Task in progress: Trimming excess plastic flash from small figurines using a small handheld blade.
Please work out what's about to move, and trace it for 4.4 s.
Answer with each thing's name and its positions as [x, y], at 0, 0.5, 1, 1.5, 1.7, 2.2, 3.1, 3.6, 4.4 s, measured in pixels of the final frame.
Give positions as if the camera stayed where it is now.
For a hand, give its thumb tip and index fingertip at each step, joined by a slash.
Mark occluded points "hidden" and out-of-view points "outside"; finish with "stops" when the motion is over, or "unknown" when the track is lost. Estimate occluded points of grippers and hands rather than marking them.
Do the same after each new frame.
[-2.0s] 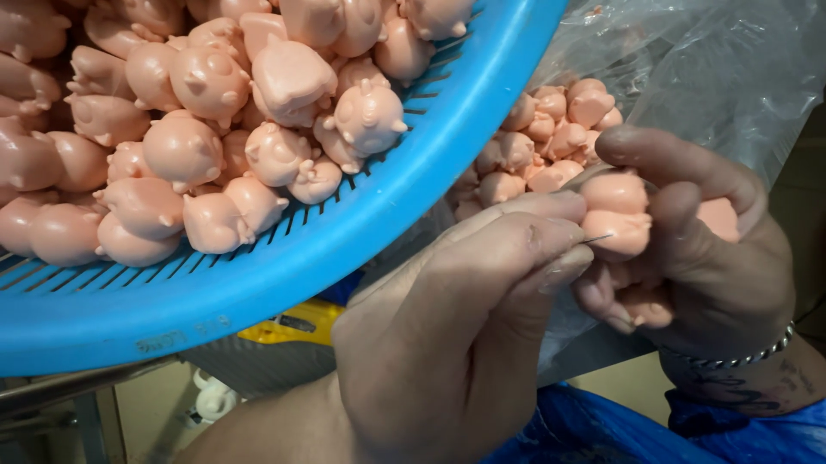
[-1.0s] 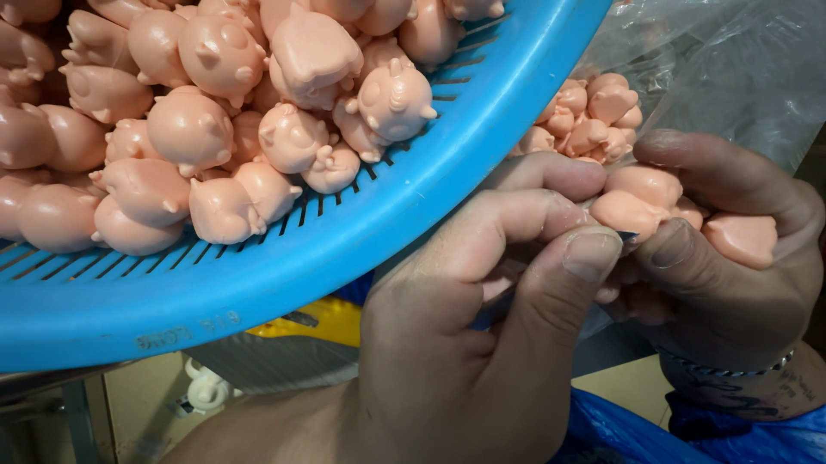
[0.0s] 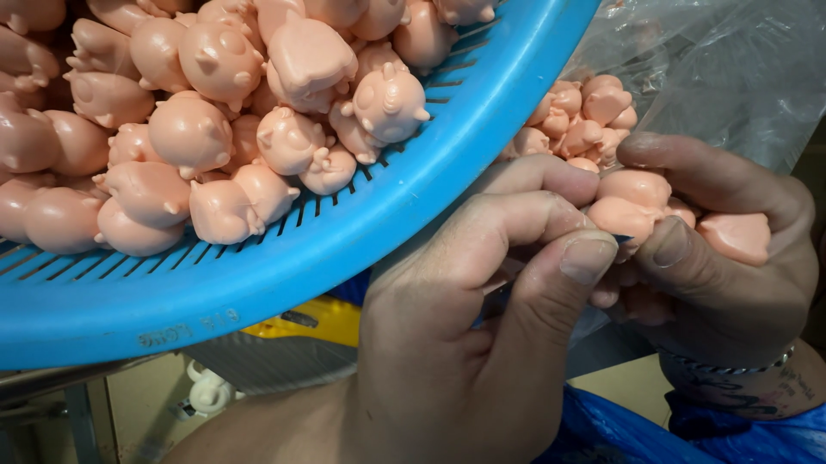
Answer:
small metal blade: [622, 238] [619, 240] [629, 245] [622, 241] [618, 241] [616, 239] [620, 230] [618, 221] hidden
pink plastic figurine: [627, 206] [624, 205] [627, 205] [622, 205] [620, 206] [620, 201] [611, 193] [609, 187] [627, 201]
pink plastic figurine: [733, 237] [733, 231] [739, 231] [737, 232] [735, 234] [737, 227] [736, 209] [741, 207] [728, 185]
left hand: [604, 236]/[595, 220] [610, 244]/[595, 234] [609, 252]/[594, 252] [602, 251]/[586, 238] [597, 249]/[582, 232] [592, 249]/[585, 230] [612, 235]/[601, 214] [611, 242]/[603, 208] [626, 276]/[629, 253]
right hand: [665, 237]/[636, 149] [659, 232]/[628, 145] [661, 233]/[632, 148] [653, 232]/[626, 150] [653, 235]/[629, 149] [657, 228]/[629, 143] [648, 208]/[621, 145] [643, 203]/[620, 141] [671, 162]/[591, 182]

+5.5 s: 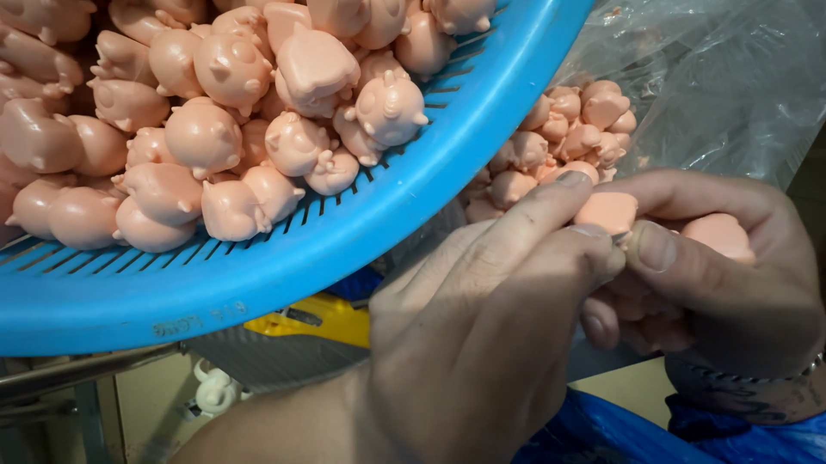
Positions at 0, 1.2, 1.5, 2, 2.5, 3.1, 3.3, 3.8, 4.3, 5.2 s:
small metal blade: [619, 240] [603, 251] [599, 254] [604, 265] [619, 263] [605, 246] [603, 237] [591, 235] [602, 246] [592, 238]
pink plastic figurine: [607, 213] [594, 214] [603, 220] [662, 176] [646, 206] [638, 224] [642, 227] [638, 231] stops
pink plastic figurine: [718, 238] [703, 242] [723, 229] [757, 188] [716, 218] [726, 250] [725, 251] stops
left hand: [613, 264]/[598, 236] [607, 259]/[599, 239] [586, 292]/[592, 274] [581, 294]/[579, 270] [591, 285]/[586, 255] [573, 265]/[577, 242] [569, 259]/[576, 239] [560, 252]/[571, 249] [572, 258]/[582, 255] [561, 248]/[575, 255]
right hand: [646, 239]/[579, 221] [632, 231]/[582, 224] [652, 221]/[588, 206] [694, 199]/[632, 138] [670, 252]/[614, 179] [617, 269]/[613, 181] [610, 262]/[626, 180] [613, 268]/[665, 192] stops

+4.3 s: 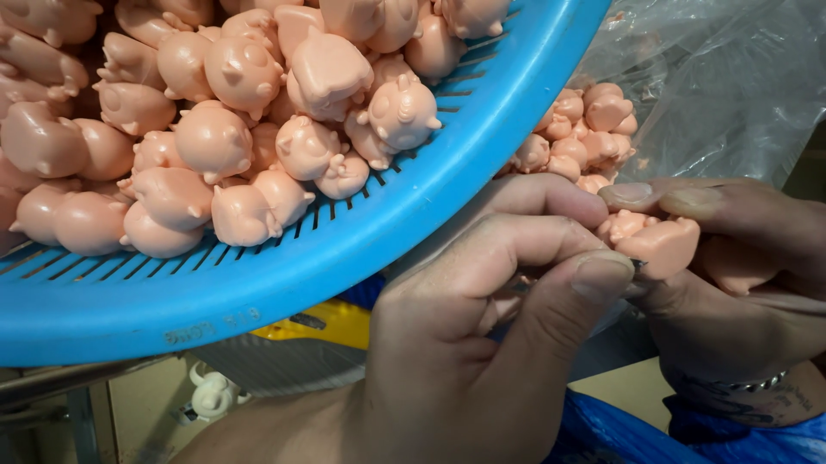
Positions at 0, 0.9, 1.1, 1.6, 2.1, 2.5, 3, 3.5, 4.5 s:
small metal blade: [638, 263] [626, 254] [628, 256] [630, 258] [622, 251] [620, 250] [624, 256] [624, 257] [619, 248]
left hand: [607, 276]/[613, 271] [594, 264]/[605, 270] [597, 271]/[606, 270] [600, 273]/[605, 271] [594, 262]/[599, 267] [591, 263]/[597, 266] [592, 268]/[603, 268] [596, 267]/[604, 264] [594, 261]/[602, 266]

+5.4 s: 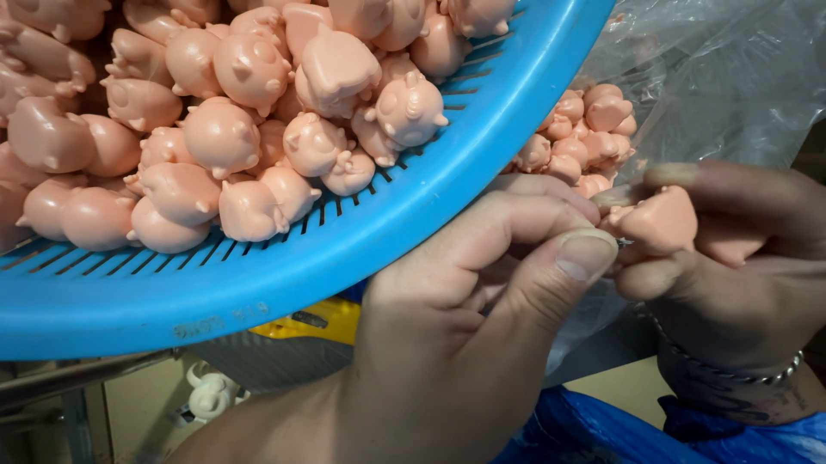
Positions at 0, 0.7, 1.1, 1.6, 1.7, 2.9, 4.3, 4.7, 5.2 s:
small metal blade: [623, 242] [661, 261] [667, 269] hidden hidden [681, 296] [673, 288] stops
pink plastic figurine: [654, 222] [631, 233] [665, 229] hidden hidden hidden hidden hidden hidden
pink plastic figurine: [731, 242] [741, 250] [731, 256] [709, 243] [723, 242] [708, 248] [696, 254] stops
left hand: [594, 255]/[602, 250] [627, 270]/[634, 269] [643, 279]/[641, 266] [650, 284]/[643, 262] [671, 294]/[649, 266] [695, 278]/[685, 287] [691, 276]/[692, 273] [682, 288]/[692, 286] [691, 304]/[692, 280]
right hand: [637, 288]/[667, 179] [684, 253]/[652, 217] [666, 291]/[657, 157] [737, 281]/[689, 192] [775, 267]/[698, 188] [805, 246]/[669, 194] [791, 251]/[660, 202] [790, 252]/[661, 202] [781, 250]/[658, 200]

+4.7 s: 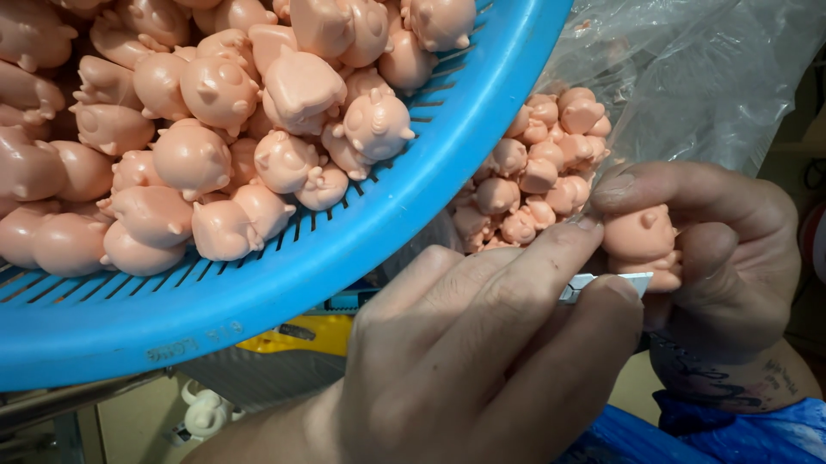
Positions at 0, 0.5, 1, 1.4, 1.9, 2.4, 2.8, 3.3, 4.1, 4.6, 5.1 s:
small metal blade: [609, 285] [603, 282] [595, 273] [592, 270] [587, 267] [620, 272] [587, 299] [595, 295] [612, 272] [626, 293] [623, 292]
pink plastic figurine: [641, 247] [638, 247] [632, 244] [625, 242] [622, 237] [629, 238] [636, 231] [636, 220] [625, 244] [631, 254] [625, 252]
left hand: [618, 281]/[625, 279] [625, 296]/[620, 274] [622, 289]/[618, 263] [612, 276]/[611, 251] [604, 265]/[606, 253] [612, 297]/[614, 261] [618, 296]/[616, 293] [630, 289]/[626, 273] [591, 283]/[594, 266] [620, 287]/[602, 282] [606, 279]/[590, 295]
right hand: [716, 242]/[611, 200] [711, 241]/[609, 198] [703, 241]/[604, 198] [696, 241]/[596, 199] [688, 232]/[593, 193] [695, 238]/[610, 185] [696, 220]/[610, 178] [677, 227]/[603, 177] [680, 273]/[630, 218] [693, 270]/[638, 230] [681, 268]/[632, 224]

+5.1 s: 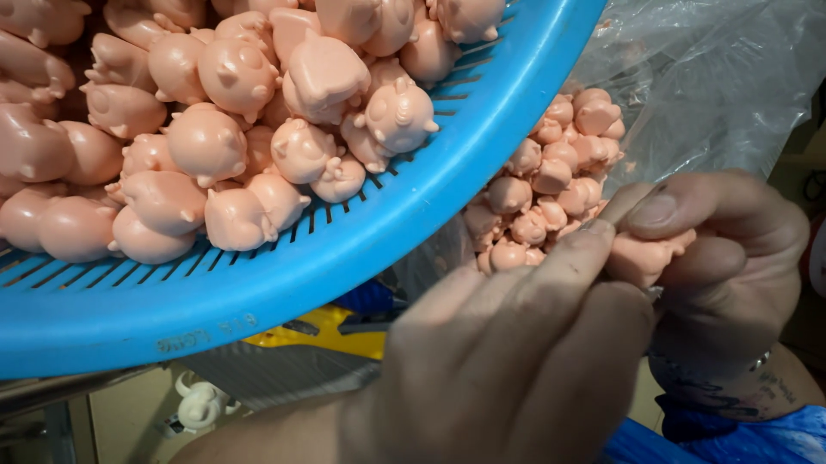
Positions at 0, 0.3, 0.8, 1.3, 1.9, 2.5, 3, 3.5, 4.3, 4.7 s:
small metal blade: [653, 293] [641, 280] [641, 279] [626, 274] [622, 263] [622, 267] [619, 258] [618, 263] [624, 277] [611, 256]
pink plastic figurine: [647, 253] [643, 254] [643, 261] [644, 257] [628, 244] [628, 249] [627, 249] [626, 250] [620, 239] [620, 241]
left hand: [635, 279]/[617, 295] [634, 274]/[616, 260] [637, 291]/[622, 264] [611, 318]/[637, 310] [585, 313]/[602, 302] [595, 302]/[606, 293] [598, 297]/[605, 286] [596, 280]/[599, 273] [587, 271]/[587, 263] [578, 268]/[588, 258]
right hand: [708, 270]/[653, 225] [715, 275]/[655, 232] [718, 275]/[647, 237] [717, 266]/[657, 223] [699, 262]/[657, 227] [692, 263]/[651, 226] [688, 257]/[642, 223] [688, 256]/[636, 228] [684, 252]/[644, 217] [683, 245]/[631, 216]

